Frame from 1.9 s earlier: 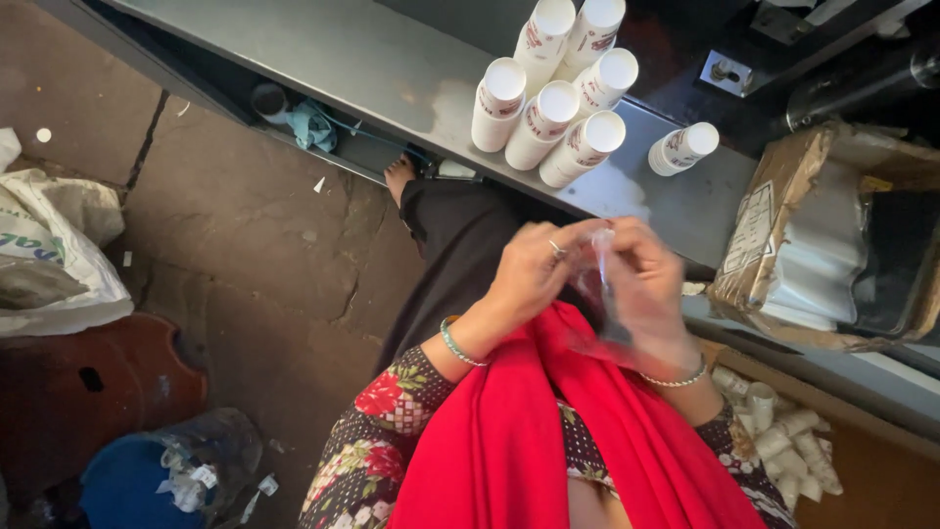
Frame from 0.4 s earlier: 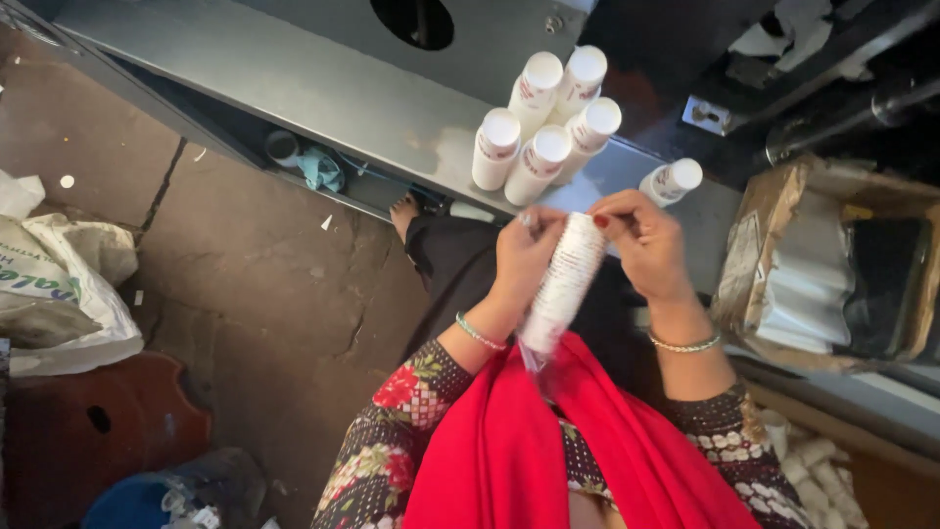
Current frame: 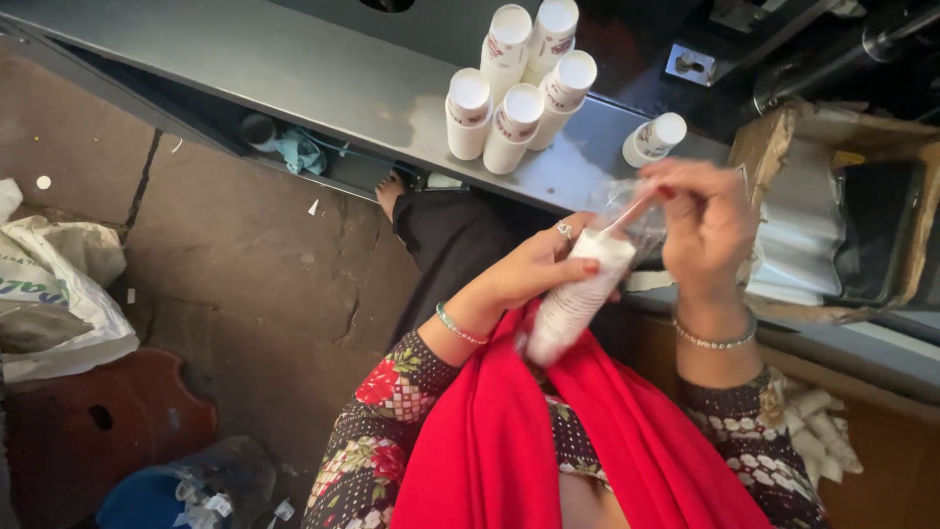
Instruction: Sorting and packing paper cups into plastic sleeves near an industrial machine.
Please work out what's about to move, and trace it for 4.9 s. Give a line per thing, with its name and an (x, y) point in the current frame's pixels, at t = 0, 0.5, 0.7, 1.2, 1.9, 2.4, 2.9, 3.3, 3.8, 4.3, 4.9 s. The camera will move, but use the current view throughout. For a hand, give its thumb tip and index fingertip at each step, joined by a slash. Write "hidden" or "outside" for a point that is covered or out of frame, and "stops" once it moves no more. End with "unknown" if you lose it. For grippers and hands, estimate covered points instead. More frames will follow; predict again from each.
stack of white paper cups: (579, 295) (563, 316) (602, 318) hidden hidden hidden hidden hidden hidden hidden hidden
stack of white paper cups: (564, 94) (564, 94) (564, 94) (564, 94) (567, 154) stops
stack of white paper cups: (551, 35) (551, 35) (551, 35) (551, 35) (551, 35) (551, 35) (619, 97) (611, 177) stops
clear plastic sleeve: (587, 279) (564, 316) (602, 318) hidden hidden hidden hidden hidden hidden hidden hidden
clear plastic sleeve: hidden hidden hidden hidden hidden hidden hidden hidden hidden (854, 174) (582, 277)
left hand: (591, 249)/(610, 231) (599, 287)/(599, 265) (623, 304)/(627, 277) (533, 222)/(532, 222) (489, 170)/(468, 160) (473, 183)/(458, 180) (489, 216)/(480, 211) (522, 237)/(515, 231) (514, 243)/(507, 237) (535, 245)/(533, 242) (519, 241)/(533, 233)
right hand: (652, 194)/(659, 191) (600, 300)/(611, 269) (638, 335)/(654, 312) (681, 226)/(693, 206) (576, 168)/(590, 123) (603, 104)/(612, 84) (611, 120)/(626, 83) (623, 198)/(641, 170) (800, 199)/(796, 194) (847, 199)/(844, 186) (631, 288)/(631, 280)

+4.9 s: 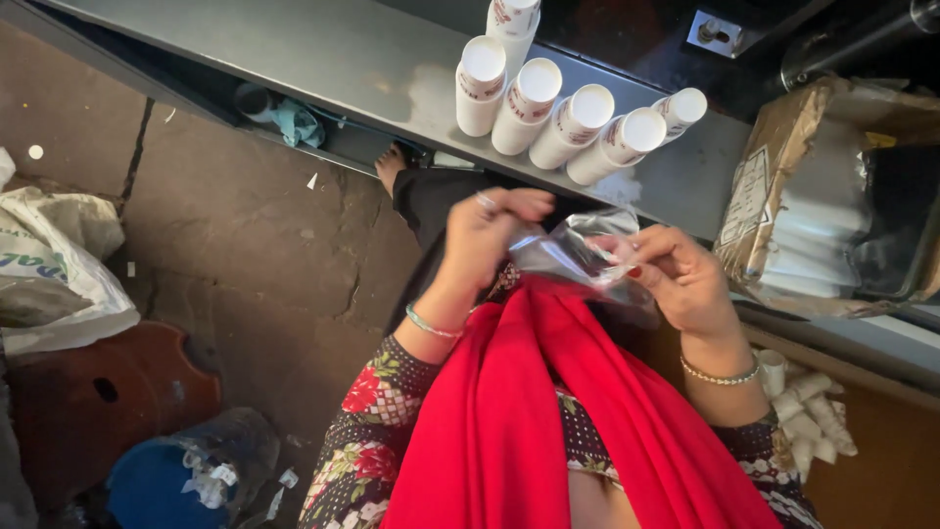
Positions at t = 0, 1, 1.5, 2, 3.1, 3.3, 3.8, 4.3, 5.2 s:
stack of white paper cups: (617, 145) (617, 145) (617, 145) (612, 159) (617, 302) (599, 321) hidden hidden hidden
stack of white paper cups: (511, 25) (511, 25) (511, 25) (511, 25) (511, 25) (511, 25) (511, 25) (518, 13) (601, 146)
clear plastic sleeve: (585, 259) (598, 267) (642, 290) (665, 205) (626, 287) (598, 321) hidden hidden hidden
clear plastic sleeve: hidden hidden hidden (582, 256) hidden hidden (544, 274) (513, 282) (545, 261)
left hand: (520, 221)/(535, 213) (565, 224)/(571, 223) (617, 255)/(610, 261) (590, 169)/(596, 176) (619, 280)/(622, 249) (628, 289)/(623, 266) (576, 233)/(574, 235) (557, 228)/(556, 231) (556, 201)/(563, 210)
right hand: (635, 269)/(635, 261) (625, 238)/(603, 241) (620, 221)/(620, 224) (642, 123)/(642, 124) (674, 206)/(681, 206) (622, 307)/(631, 282) (731, 260)/(740, 242) (524, 15)/outside (573, 275)/(575, 240)

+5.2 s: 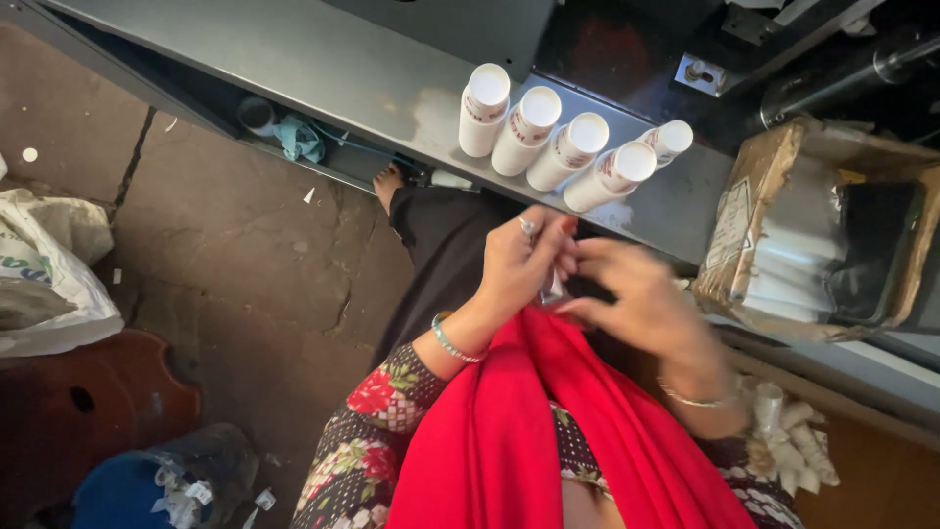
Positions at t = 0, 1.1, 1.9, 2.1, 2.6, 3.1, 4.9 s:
stack of white paper cups: (609, 176) (609, 176) (629, 186) (606, 204) (596, 329) (593, 331) hidden
clear plastic sleeve: (554, 284) (585, 303) (676, 194) (610, 217) (597, 320) (594, 332) hidden
left hand: (567, 226)/(572, 234) (557, 254)/(563, 271) (600, 195)/(609, 194) (568, 209)/(571, 207) (607, 216)/(613, 210) (640, 318)/(629, 290) (607, 185)/(611, 183)
right hand: (582, 299)/(585, 265) (617, 267)/(601, 273) (668, 157)/(672, 151) (628, 182)/(625, 179) (628, 248)/(627, 242) (635, 342)/(654, 320) unknown

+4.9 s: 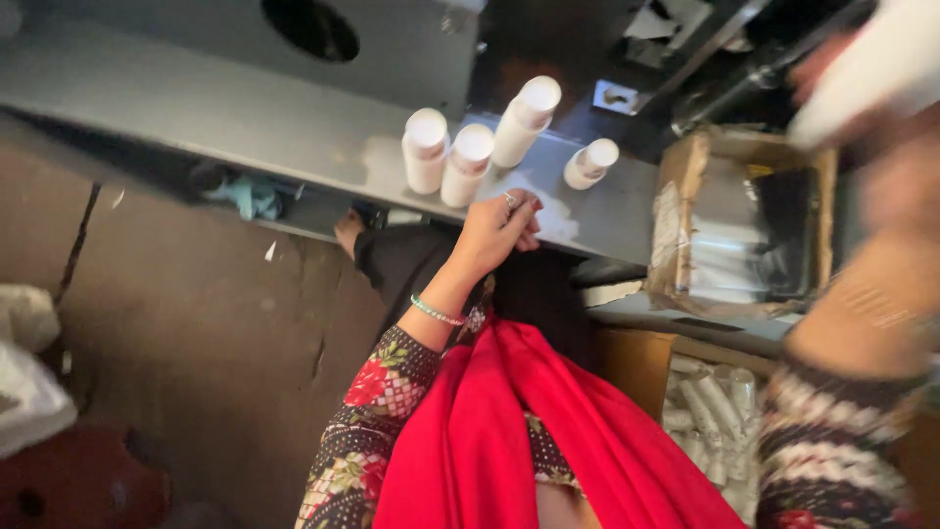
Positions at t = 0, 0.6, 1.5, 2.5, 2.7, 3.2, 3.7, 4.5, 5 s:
short stack of white paper cups: (590, 163) (590, 163) (590, 163) (590, 163) (590, 163) hidden hidden (563, 183) (521, 178)
long stack of white paper cups: hidden (564, 192) (532, 165) (622, 115) (629, 125) (495, 190) (480, 196) (463, 198) (458, 204)
stack of white paper cups: hidden hidden hidden (457, 175) (452, 155) stops
left hand: (523, 205)/(528, 203) (464, 267)/(452, 241) (466, 227)/(462, 229) (494, 191)/(491, 216) (514, 197)/(499, 213) (457, 220)/(455, 232) (464, 222)/(461, 243) (433, 231)/(436, 239) (451, 227)/(429, 206)

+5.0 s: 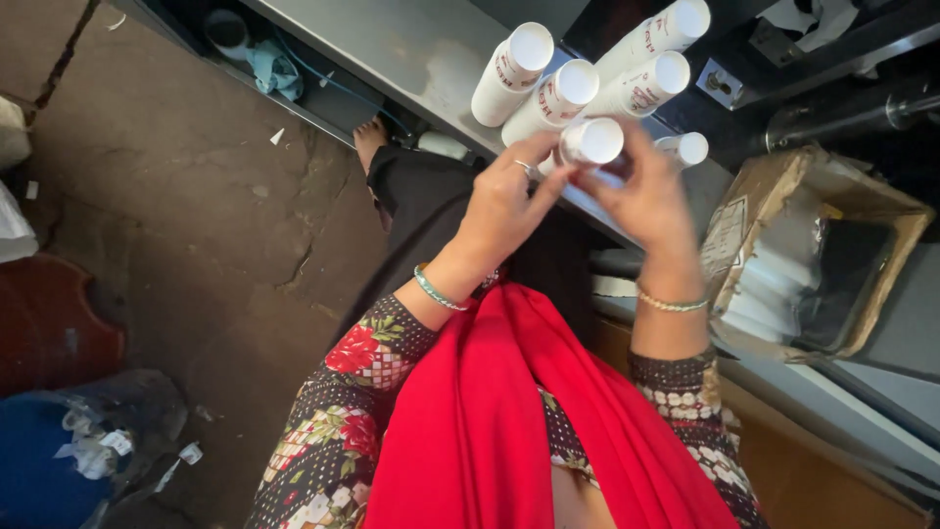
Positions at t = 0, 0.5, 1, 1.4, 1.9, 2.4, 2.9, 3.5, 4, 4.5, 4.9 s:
long stack of white paper cups: (582, 148) (595, 200) (631, 233) (620, 236) (649, 230) (651, 238) (659, 243) (691, 255) (730, 255) (747, 262) (720, 284)
left hand: (570, 172)/(556, 139) (589, 234)/(585, 199) (600, 271)/(579, 225) (596, 267)/(589, 213) (591, 269)/(588, 204) (592, 271)/(597, 207) (593, 270)/(599, 211) (606, 275)/(611, 213) (601, 267)/(612, 207) (608, 281)/(617, 210) (610, 287)/(620, 217)
right hand: (575, 170)/(592, 132) (563, 256)/(582, 219) (646, 255)/(660, 206) (626, 258)/(646, 210) (646, 258)/(679, 204) (657, 267)/(687, 207) (643, 272)/(685, 212) (660, 273)/(698, 222) (696, 280)/(743, 229) (698, 278)/(755, 234) (652, 300)/(713, 249)

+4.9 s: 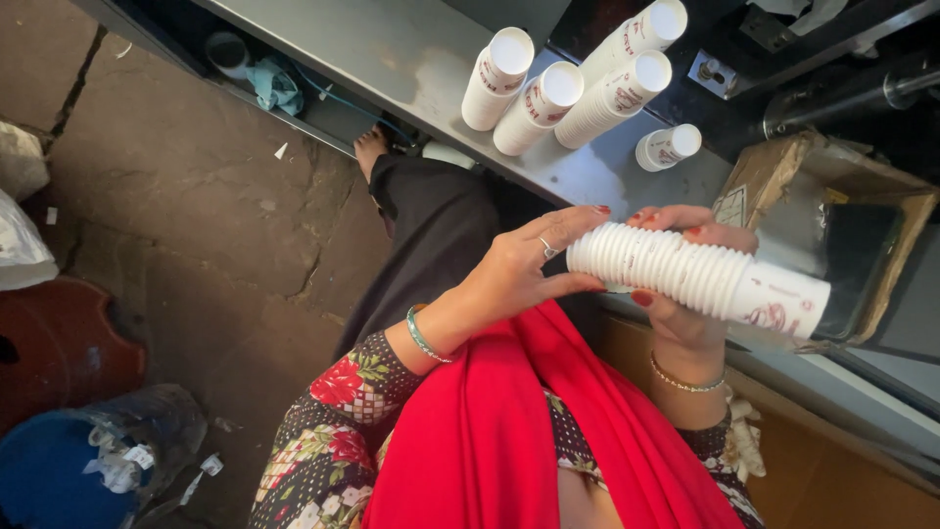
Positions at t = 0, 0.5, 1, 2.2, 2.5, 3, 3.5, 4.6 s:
stack of white paper cups: (496, 79) (496, 79) (496, 79) (506, 83) (502, 93) (503, 96) stops
long stack of white paper cups: (696, 276) (703, 268) (596, 184) (584, 156) (586, 156) (578, 159) stops
left hand: (599, 285)/(601, 216) (572, 248)/(583, 239) (536, 202)/(540, 194) (498, 127)/(489, 71) (494, 133)/(485, 77) (489, 133)/(489, 77) (476, 127)/(470, 93) (557, 202)/(557, 195)
right hand: (636, 296)/(694, 241) (635, 273)/(704, 230) (569, 199)/(593, 156) (606, 156)/(619, 143) (610, 147)/(620, 126) (567, 127)/(588, 112) (652, 153)/(677, 144) (727, 132)/(740, 121)

